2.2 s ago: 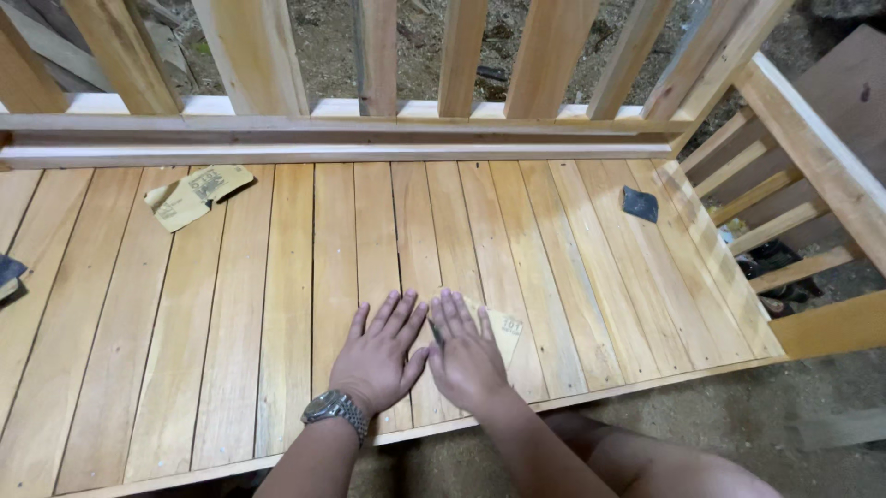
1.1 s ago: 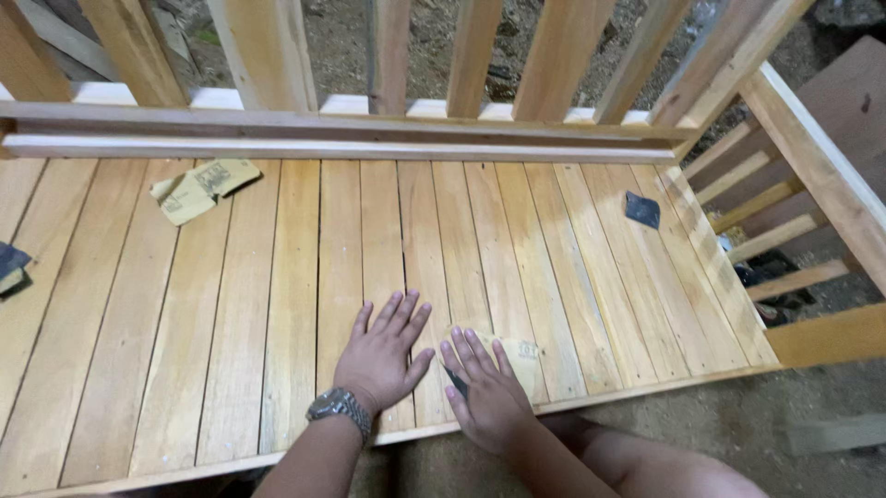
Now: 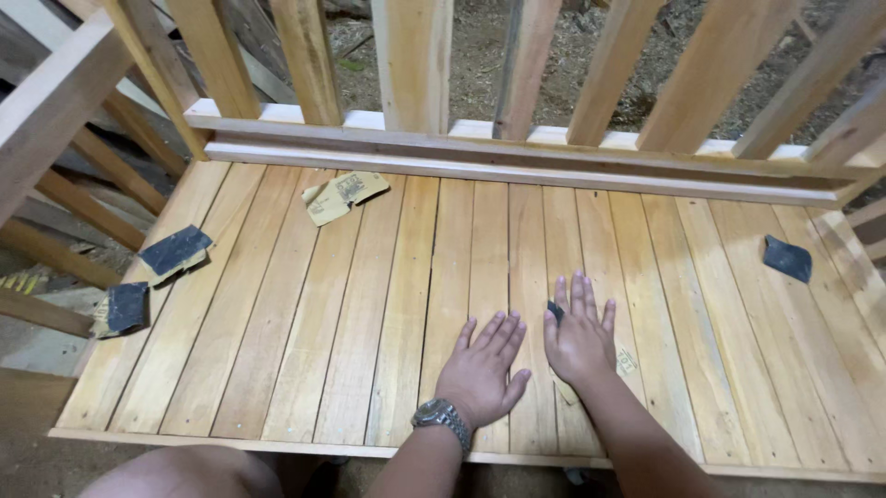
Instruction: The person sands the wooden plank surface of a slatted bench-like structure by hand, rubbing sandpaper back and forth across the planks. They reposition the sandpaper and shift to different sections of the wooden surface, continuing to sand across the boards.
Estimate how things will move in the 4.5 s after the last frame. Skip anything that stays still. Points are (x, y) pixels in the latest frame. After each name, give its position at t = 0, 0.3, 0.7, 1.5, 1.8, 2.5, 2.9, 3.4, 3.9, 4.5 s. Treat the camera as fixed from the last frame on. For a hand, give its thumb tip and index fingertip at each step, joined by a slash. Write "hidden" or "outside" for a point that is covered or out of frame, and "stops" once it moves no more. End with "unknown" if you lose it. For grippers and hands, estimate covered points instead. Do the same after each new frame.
folded tan and black sandpaper: (591, 340) (588, 392) (578, 308) (537, 350) (528, 295) (536, 324) (600, 396) (593, 371) (602, 365) (603, 384)
creased tan printed sandpaper: (343, 195) (343, 195) (343, 195) (343, 195) (342, 197) (461, 299) (458, 308) (494, 370) (512, 346) (525, 356)
left hand: (526, 373)/(519, 324) (528, 374)/(517, 324) (526, 369)/(510, 318) (414, 258)/(396, 228) (396, 230)/(376, 204) (472, 323)/(474, 302) (497, 316)/(486, 271) (526, 411)/(524, 346) (544, 378)/(539, 324) (553, 380)/(552, 331)
right hand: (547, 312)/(563, 275) (543, 362)/(565, 323) (539, 280)/(562, 250) (494, 329)/(513, 290) (489, 275)/(508, 243) (497, 316)/(515, 268) (555, 368)/(577, 331) (551, 342)/(572, 306) (562, 335)/(594, 306) (564, 348)/(596, 319)

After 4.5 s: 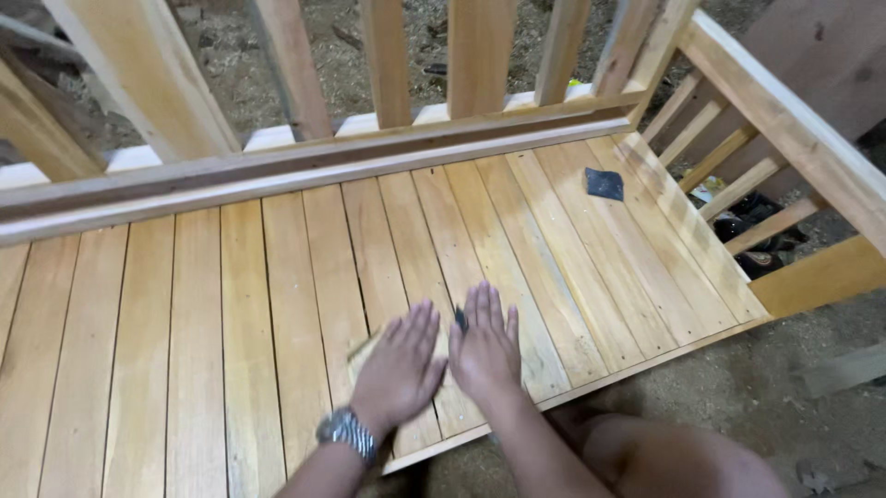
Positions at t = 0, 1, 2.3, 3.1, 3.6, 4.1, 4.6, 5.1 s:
folded tan and black sandpaper: (496, 346) (507, 368) (505, 333) (578, 366) (531, 357) (492, 365) (585, 355) (542, 359)
creased tan printed sandpaper: (393, 356) (408, 399) (410, 398) (407, 400) (405, 400) (405, 399) (427, 386) (439, 381)
left hand: (446, 361)/(434, 313) (469, 421)/(432, 346) (475, 420)/(436, 343) (467, 413)/(431, 338) (465, 414)/(428, 339) (464, 405)/(431, 335) (490, 402)/(451, 327) (505, 401)/(463, 320)
right hand: (452, 326)/(475, 287) (466, 343)/(491, 303) (464, 304)/(488, 273) (569, 324)/(599, 299) (522, 341)/(535, 306) (456, 380)/(468, 322) (557, 336)/(575, 306) (494, 356)/(520, 314)

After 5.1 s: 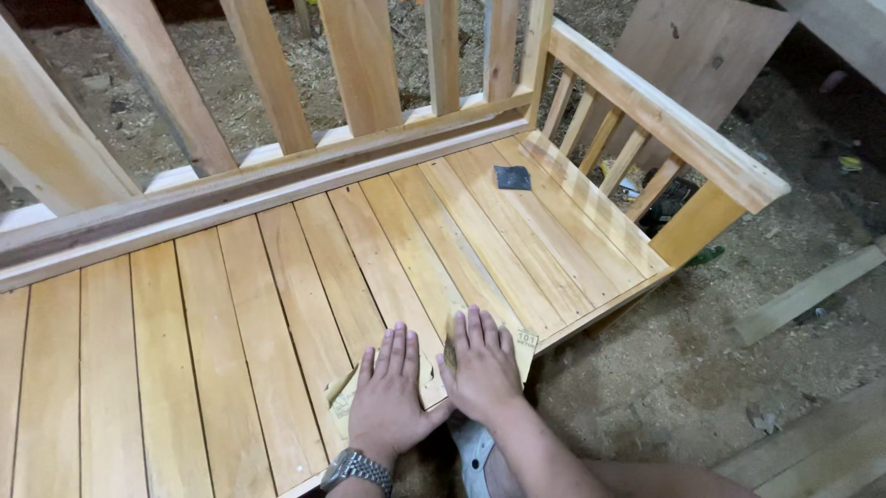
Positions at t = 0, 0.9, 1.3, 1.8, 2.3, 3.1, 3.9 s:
folded tan and black sandpaper: (489, 353) (489, 351) (481, 335) (471, 312) (468, 303) (507, 340) (511, 318)
left hand: (457, 400)/(407, 329) (456, 416)/(417, 334) stops
right hand: (443, 358)/(463, 314) (448, 355)/(451, 310) (437, 336)/(438, 295) (427, 317)/(430, 278) (424, 305)/(428, 270) (464, 341)/(470, 299) (468, 311)/(480, 275)

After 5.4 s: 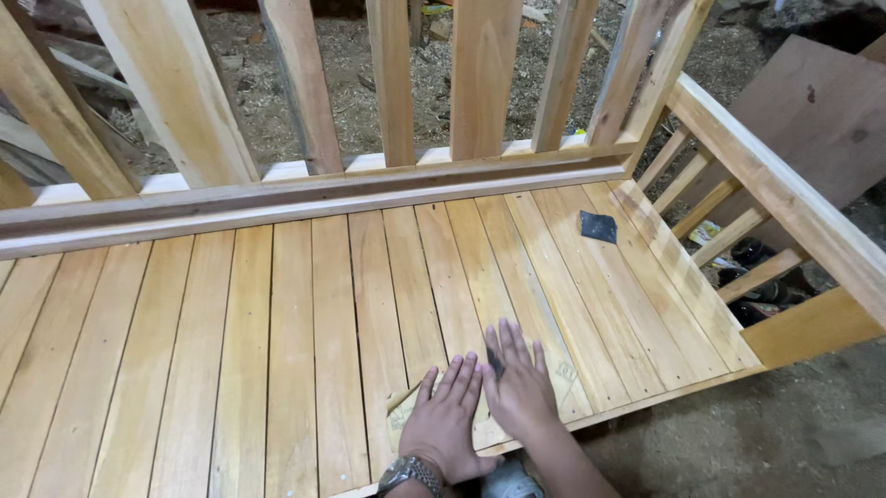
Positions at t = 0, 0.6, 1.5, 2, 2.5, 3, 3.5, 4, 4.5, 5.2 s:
folded tan and black sandpaper: (532, 375) (539, 388) (550, 344) (560, 365) (550, 373) (534, 370) (529, 368) (530, 351) (545, 342) (535, 316)
creased tan printed sandpaper: (439, 403) (436, 405) (439, 407) (440, 408) (437, 407) (436, 408) (435, 407) (436, 388) (432, 360) (441, 320)
left hand: (496, 461)/(475, 363) (494, 460)/(471, 360) (499, 463)/(475, 365) (497, 465)/(475, 363) (496, 465)/(473, 363) (495, 465)/(474, 364) (493, 419)/(470, 360) (491, 388)/(465, 337) (475, 360)/(444, 320) (476, 327)/(459, 287)
right hand: (484, 366)/(490, 325) (496, 378)/(506, 337) (509, 328)/(524, 293) (518, 347)/(537, 311) (504, 359)/(518, 320) (488, 357)/(500, 317) (486, 368)/(487, 326) (488, 351)/(488, 310) (503, 334)/(507, 296) (494, 310)/(502, 275)

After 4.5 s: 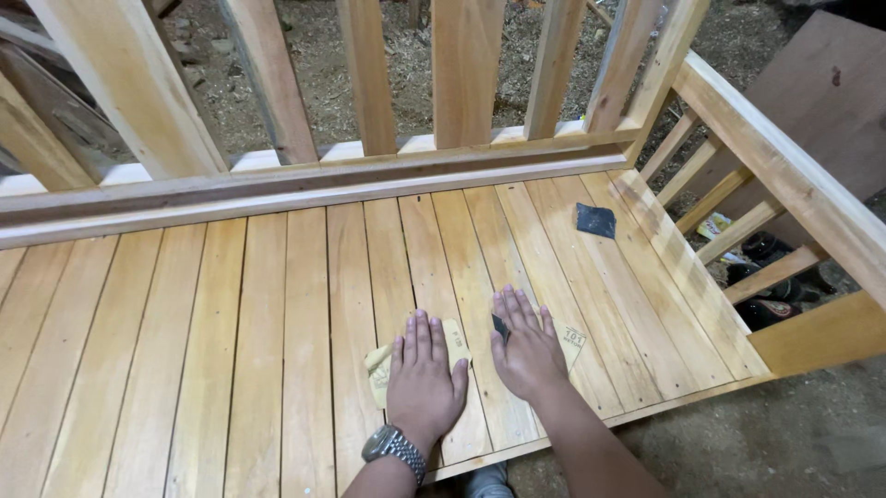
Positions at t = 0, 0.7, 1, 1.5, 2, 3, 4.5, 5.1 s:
folded tan and black sandpaper: (539, 342) (529, 314) (531, 324) (523, 304) (513, 270) (504, 298) (491, 279) (487, 275)
creased tan printed sandpaper: (418, 360) (429, 317) (429, 302) (427, 300) (425, 258) (414, 269) (411, 217) (410, 215)
left hand: (463, 359)/(431, 317) (465, 325)/(449, 283) (463, 309)/(450, 270) (460, 308)/(450, 270) (456, 261)/(445, 228) (445, 298)/(424, 259) (431, 226)/(421, 208) (431, 224)/(420, 203)
right hand: (494, 333)/(499, 292) (485, 307)/(494, 270) (486, 319)/(494, 280) (478, 299)/(489, 262) (469, 263)/(480, 230) (459, 296)/(470, 260) (449, 279)/(456, 243) (446, 276)/(453, 240)

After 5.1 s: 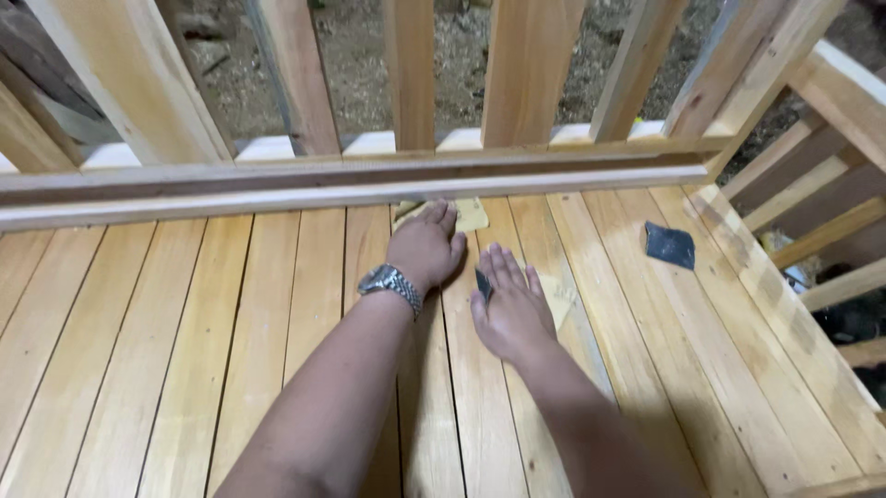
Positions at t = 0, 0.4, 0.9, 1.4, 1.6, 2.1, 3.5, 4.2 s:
folded tan and black sandpaper: (525, 296) (520, 267) (526, 270) (529, 269) (525, 252) (525, 261) (537, 254) (525, 253)
creased tan printed sandpaper: (440, 220) (433, 225) (435, 233) (434, 237) (437, 223) (436, 227) (457, 223) (440, 223)
left hand: (463, 232)/(452, 206) (457, 244)/(446, 221) (466, 255)/(456, 226) (464, 257)/(453, 231) (468, 237)/(456, 211) (466, 246)/(454, 222) (478, 243)/(479, 211) (465, 234)/(456, 209)
right hand: (477, 293)/(487, 252) (473, 264)/(485, 226) (482, 269)/(485, 235) (485, 268)/(490, 237) (483, 250)/(485, 219) (481, 264)/(483, 232) (488, 260)/(500, 234) (483, 257)/(491, 222)

